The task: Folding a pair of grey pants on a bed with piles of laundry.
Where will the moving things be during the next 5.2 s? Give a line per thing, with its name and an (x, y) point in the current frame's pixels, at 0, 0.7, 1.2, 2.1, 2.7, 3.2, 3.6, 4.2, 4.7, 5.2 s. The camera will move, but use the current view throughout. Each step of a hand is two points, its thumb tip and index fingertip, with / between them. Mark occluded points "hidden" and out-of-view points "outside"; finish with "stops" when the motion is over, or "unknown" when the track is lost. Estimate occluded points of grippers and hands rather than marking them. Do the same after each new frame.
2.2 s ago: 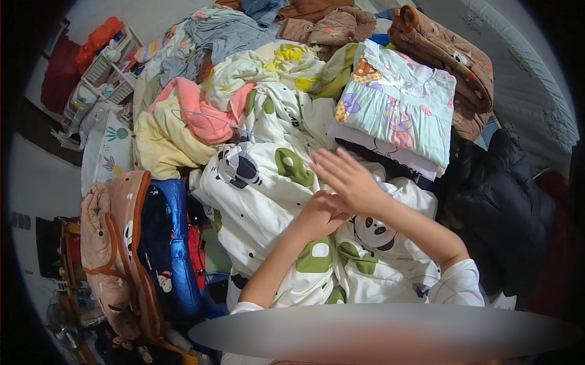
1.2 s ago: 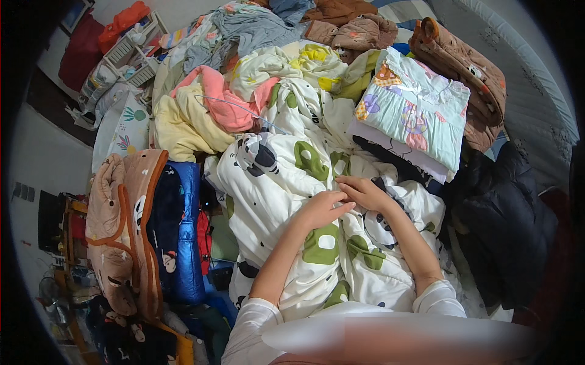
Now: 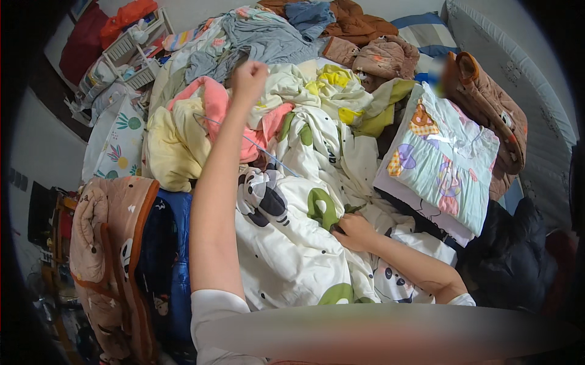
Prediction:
grey pants: (256, 40) (275, 42) (287, 47) (279, 44) (309, 133) (310, 252) (318, 282) (333, 361) outside (331, 357)
left hand: (266, 67)/(267, 69) (273, 88)/(256, 76) (276, 92)/(268, 83) (272, 94)/(267, 97) (299, 212)/(299, 215) (335, 363)/outside (327, 358)/(330, 361) (322, 355)/(326, 354) outside (294, 336)/(294, 328)
right hand: (333, 235)/(341, 230) (328, 240)/(336, 233) (332, 240)/(340, 236) (326, 244)/(333, 235) (321, 238)/(329, 229) (346, 217)/(330, 213) (377, 216)/(349, 216) (369, 320)/(370, 295) (366, 356)/(369, 335) (347, 355)/(364, 336)

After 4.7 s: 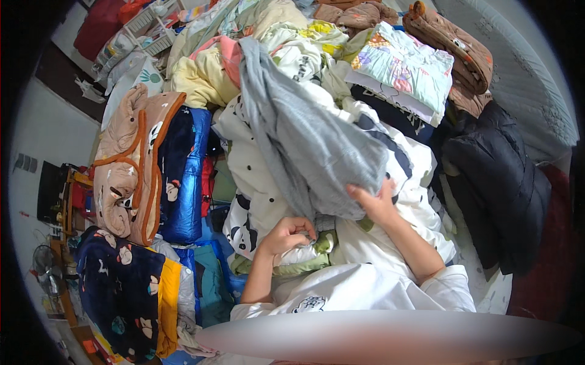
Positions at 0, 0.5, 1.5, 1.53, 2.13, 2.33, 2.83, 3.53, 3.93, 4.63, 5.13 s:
grey pants: (313, 146) (304, 134) (295, 128) (295, 126) (299, 133) (300, 131) (300, 127) (303, 121) (308, 119) (308, 124) (320, 132)
left hand: (307, 242)/(311, 237) (286, 194)/(286, 185) (308, 161)/(302, 160) (306, 161)/(303, 161) (338, 201)/(355, 178) (338, 200)/(353, 188) (360, 188)/(369, 181) (374, 179)/(380, 175) (376, 177)/(380, 169) (356, 177)/(356, 150) (316, 212)/(313, 183)
right hand: (349, 188)/(349, 169) (334, 204)/(345, 173) (353, 222)/(349, 201) (355, 225)/(350, 203) (366, 206)/(362, 198) (370, 192)/(358, 187) (353, 169)/(338, 164) (336, 135)/(320, 138) (323, 117)/(306, 122) (397, 160)/(378, 171) (413, 155)/(411, 141)

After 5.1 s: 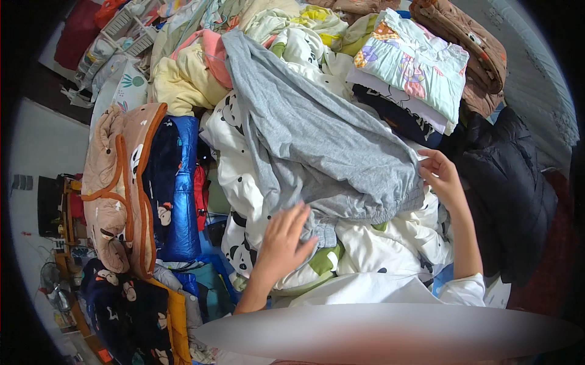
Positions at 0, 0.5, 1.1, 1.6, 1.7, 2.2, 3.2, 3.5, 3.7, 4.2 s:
grey pants: (315, 144) (313, 154) (314, 152) (329, 159) (327, 159) (330, 159) (338, 155) stops
left hand: (315, 238)/(310, 208) (312, 244)/(314, 229) (296, 242)/(295, 224) (364, 272)/(374, 253) (360, 272)/(368, 245) (323, 262)/(305, 217) (347, 247)/(352, 220) (348, 225)/(348, 198) (345, 217)/(342, 193) (341, 201)/(335, 173)
right hand: (420, 170)/(419, 153) (375, 233)/(362, 206) (408, 200)/(394, 178) (414, 232)/(404, 201) (403, 250)/(397, 210) (365, 257)/(352, 248) (352, 274)/(336, 262) (341, 285)/(330, 276) (343, 288)/(333, 280) (337, 283)/(328, 276)

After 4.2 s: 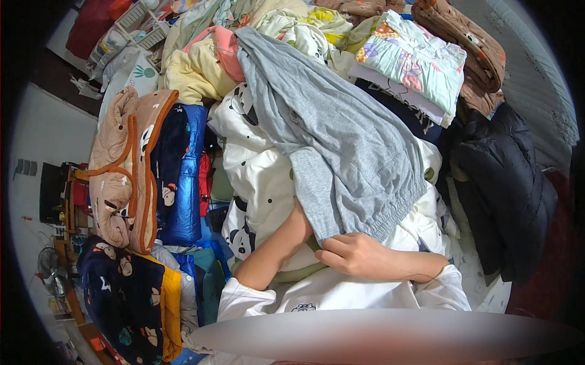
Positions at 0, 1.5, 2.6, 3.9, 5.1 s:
grey pants: (340, 139) (334, 142) (358, 149) (348, 158) (359, 166)
left hand: (343, 187)/(338, 160) (296, 235)/(306, 205) (277, 78)/(279, 83) (253, 151)/(256, 150) (204, 190)/(210, 180)
right hand: (336, 264)/(327, 254) (355, 273)/(333, 260) (445, 312)/(419, 310) (360, 204)/(358, 190) (416, 125)/(412, 135)

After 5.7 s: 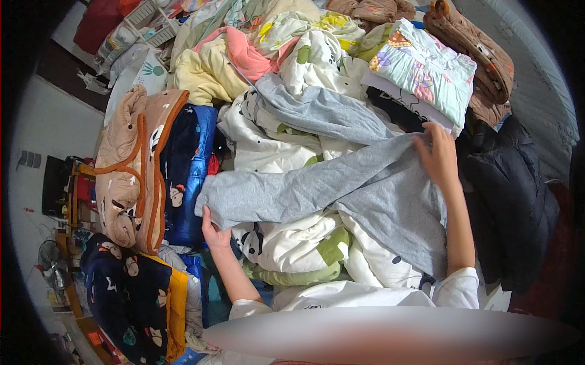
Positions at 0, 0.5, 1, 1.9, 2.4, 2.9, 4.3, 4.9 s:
grey pants: (366, 172) (369, 173) (367, 196) (365, 197) (364, 196) (365, 196) (363, 197) (369, 196)
left hand: (204, 206)/(212, 194) (201, 189)/(207, 183) (194, 197)/(204, 190) (222, 210)/(208, 207) (243, 204)/(234, 191) (242, 209)/(235, 199) (243, 222)/(241, 218) (243, 229)/(240, 227)
right hand: (418, 141)/(425, 131) (394, 245)/(392, 214) (424, 294)/(406, 274) (413, 201)/(417, 170) (405, 207)/(412, 170) (408, 210)/(425, 171) (412, 229)/(430, 189) (447, 263)/(449, 260)

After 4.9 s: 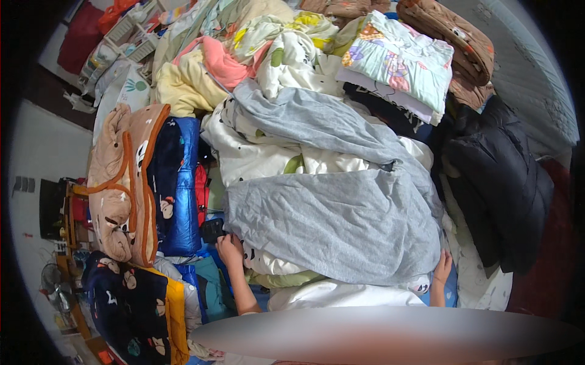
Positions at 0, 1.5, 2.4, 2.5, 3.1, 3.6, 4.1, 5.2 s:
grey pants: (355, 192) (365, 189) (398, 174) (396, 173) (395, 172) (393, 173) (391, 173) (404, 175)
left hand: (234, 236)/(231, 235) (335, 184)/(329, 178) (351, 167)/(345, 155) (357, 180)/(353, 153) (374, 239)/(385, 204) (374, 239)/(384, 204) (374, 242)/(384, 206) (403, 279)/(425, 242)
right hand: (441, 250)/(443, 246) (426, 192)/(422, 188) (498, 134)/(504, 139) (502, 132)/(508, 137) (473, 207)/(483, 203) (450, 197)/(463, 197) (447, 192)/(457, 188) (515, 151)/(517, 135)

